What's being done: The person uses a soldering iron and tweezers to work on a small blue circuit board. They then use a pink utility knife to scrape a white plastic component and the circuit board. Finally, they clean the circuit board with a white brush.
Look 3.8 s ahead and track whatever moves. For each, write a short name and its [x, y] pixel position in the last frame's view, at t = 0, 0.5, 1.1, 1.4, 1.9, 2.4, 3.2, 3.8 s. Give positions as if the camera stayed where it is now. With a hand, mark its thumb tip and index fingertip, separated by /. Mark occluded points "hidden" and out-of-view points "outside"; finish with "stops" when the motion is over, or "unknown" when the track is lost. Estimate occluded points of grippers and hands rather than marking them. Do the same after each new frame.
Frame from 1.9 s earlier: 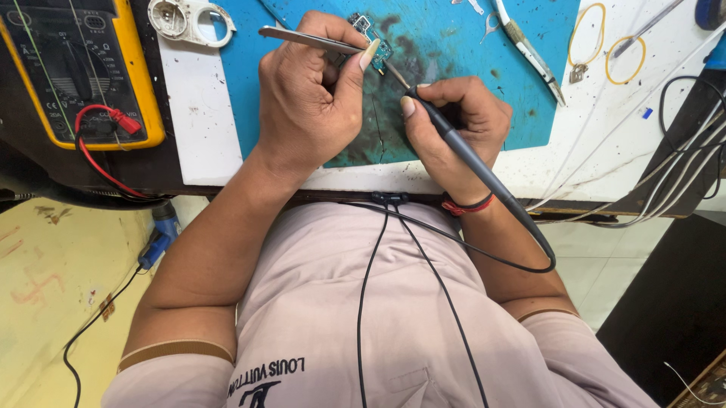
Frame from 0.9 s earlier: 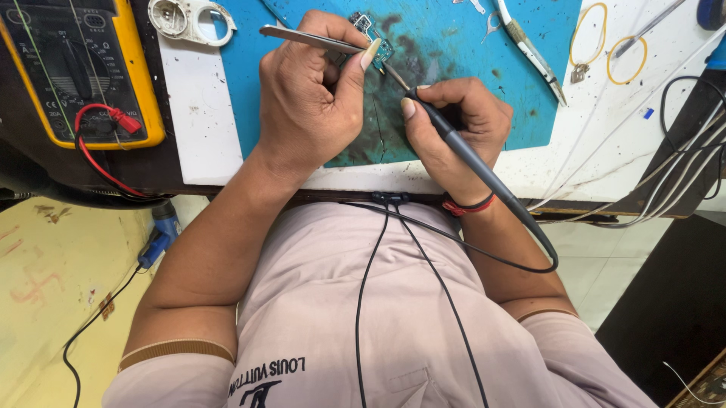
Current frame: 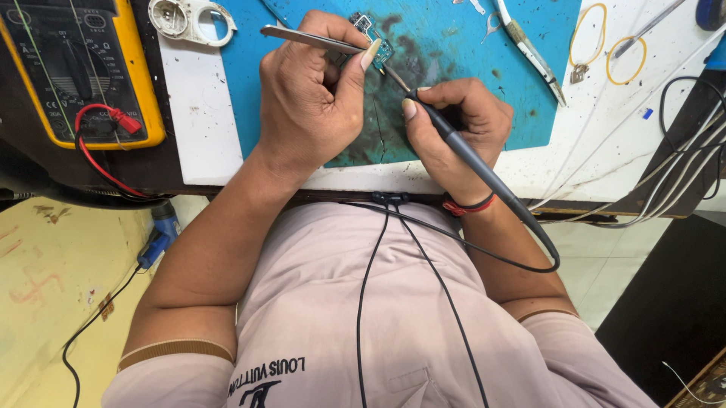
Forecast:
left hand: [367, 49]/[362, 48] [366, 48]/[361, 48] [370, 47]/[361, 48] [368, 48]/[362, 50] [368, 46]/[360, 47] [371, 47]/[362, 48] [383, 29]/[373, 30] [370, 48]/[361, 49]

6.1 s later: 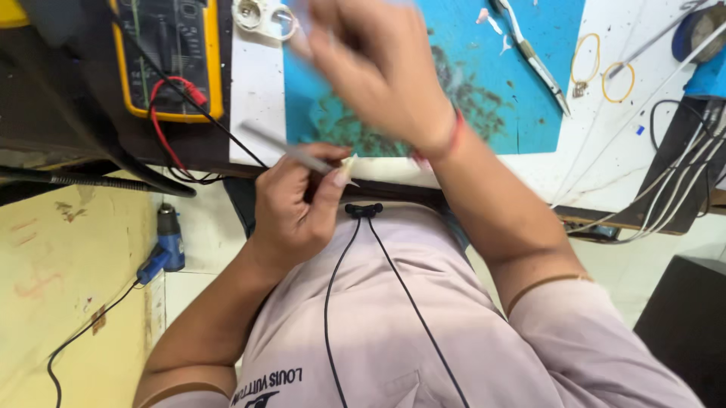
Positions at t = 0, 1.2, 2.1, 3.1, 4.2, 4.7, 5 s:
metal tweezers: [298, 154] [536, 98] hidden [591, 64] stops
pink utility knife: hidden hidden hidden [709, 27] [515, 111] [531, 122] [508, 145]
white plastic magnifier loupe: [264, 18] [264, 18] [264, 18] [282, 40] [339, 80] stops
left hand: [342, 169]/[340, 153] [402, 109]/[410, 59] [389, 111]/[403, 88] [258, 82]/[250, 9] [338, 102]/[323, 57] [337, 107]/[323, 63] [337, 104]/[323, 64]
right hand: [297, 67]/[291, 22] [497, 98]/[503, 90] unknown

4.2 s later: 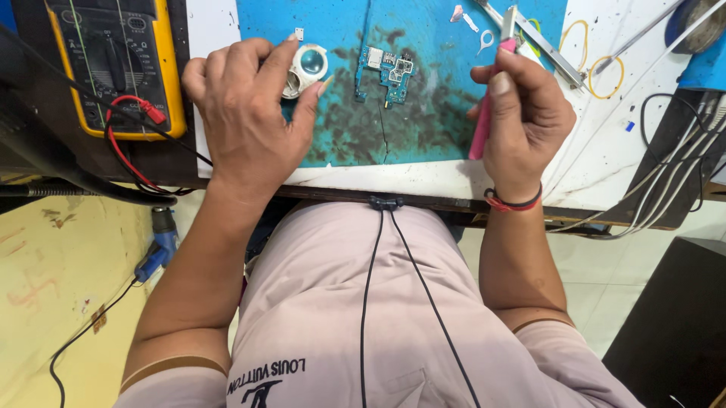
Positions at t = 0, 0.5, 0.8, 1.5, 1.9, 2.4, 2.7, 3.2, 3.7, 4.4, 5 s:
pink utility knife: [491, 96] [510, 107] [487, 132] [523, 116] [517, 129] [481, 131] [478, 133] [479, 131] [480, 138] [469, 139] [469, 139]
white plastic magnifier loupe: [302, 70] [303, 72] [304, 69] [389, 111] stops
left hand: [309, 94]/[289, 47] [308, 99]/[291, 53] [309, 96]/[291, 54] [392, 129]/[389, 81] [393, 131]/[393, 82] [393, 129]/[388, 88] stops
right hand: [498, 78]/[510, 45] [472, 89]/[482, 72] [462, 109]/[470, 95] [480, 88]/[491, 81] [474, 99]/[477, 88] [425, 109]/[435, 104] [421, 110]/[433, 106] [426, 106]/[437, 101] [447, 102]/[455, 95] [429, 113]/[438, 107] [426, 117]/[432, 113]

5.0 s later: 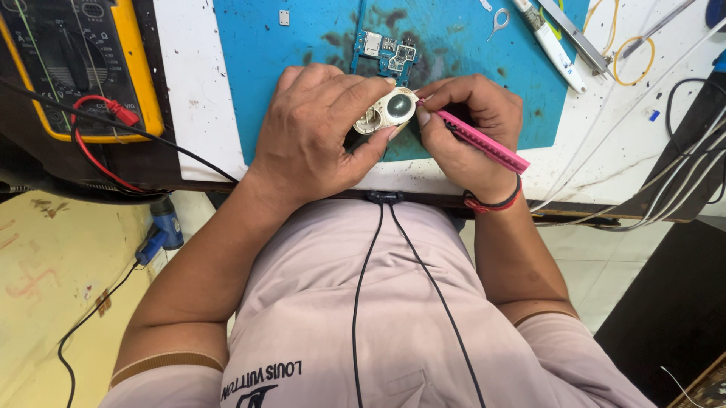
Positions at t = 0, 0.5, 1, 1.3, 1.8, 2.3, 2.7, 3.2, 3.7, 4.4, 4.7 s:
pink utility knife: [472, 134] [471, 134] [470, 137] [469, 138] [468, 137] [469, 137] [468, 138] [468, 139] [467, 139] [463, 144] [461, 145]

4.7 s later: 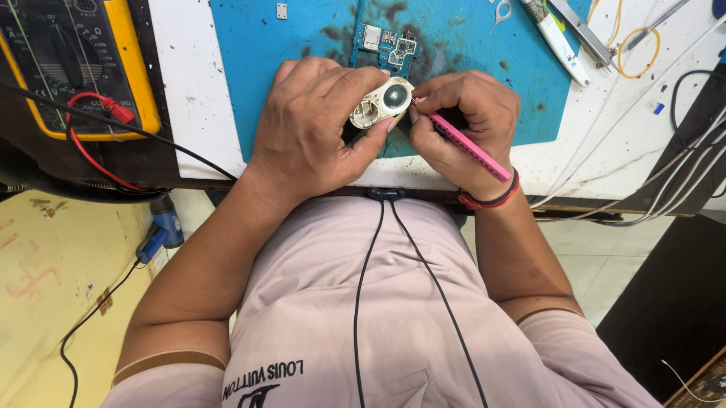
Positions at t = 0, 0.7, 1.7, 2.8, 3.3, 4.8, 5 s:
pink utility knife: [462, 139] [463, 137] [467, 136] [465, 137] [464, 136] [467, 124] [463, 149]
white plastic magnifier loupe: [381, 103] [379, 103] [384, 101] [381, 102] [381, 102] [266, 36] [256, 35]
left hand: [387, 119]/[381, 80] [387, 120]/[380, 79] [392, 119]/[383, 77] [390, 120]/[382, 78] [389, 121]/[380, 79] [290, 71]/[253, 15] [344, 117]/[335, 70]
right hand: [422, 114]/[429, 108] [421, 110]/[431, 105] [421, 107]/[432, 104] [419, 109]/[428, 105] [419, 108]/[429, 105] [418, 99]/[431, 92] [407, 135]/[412, 126]

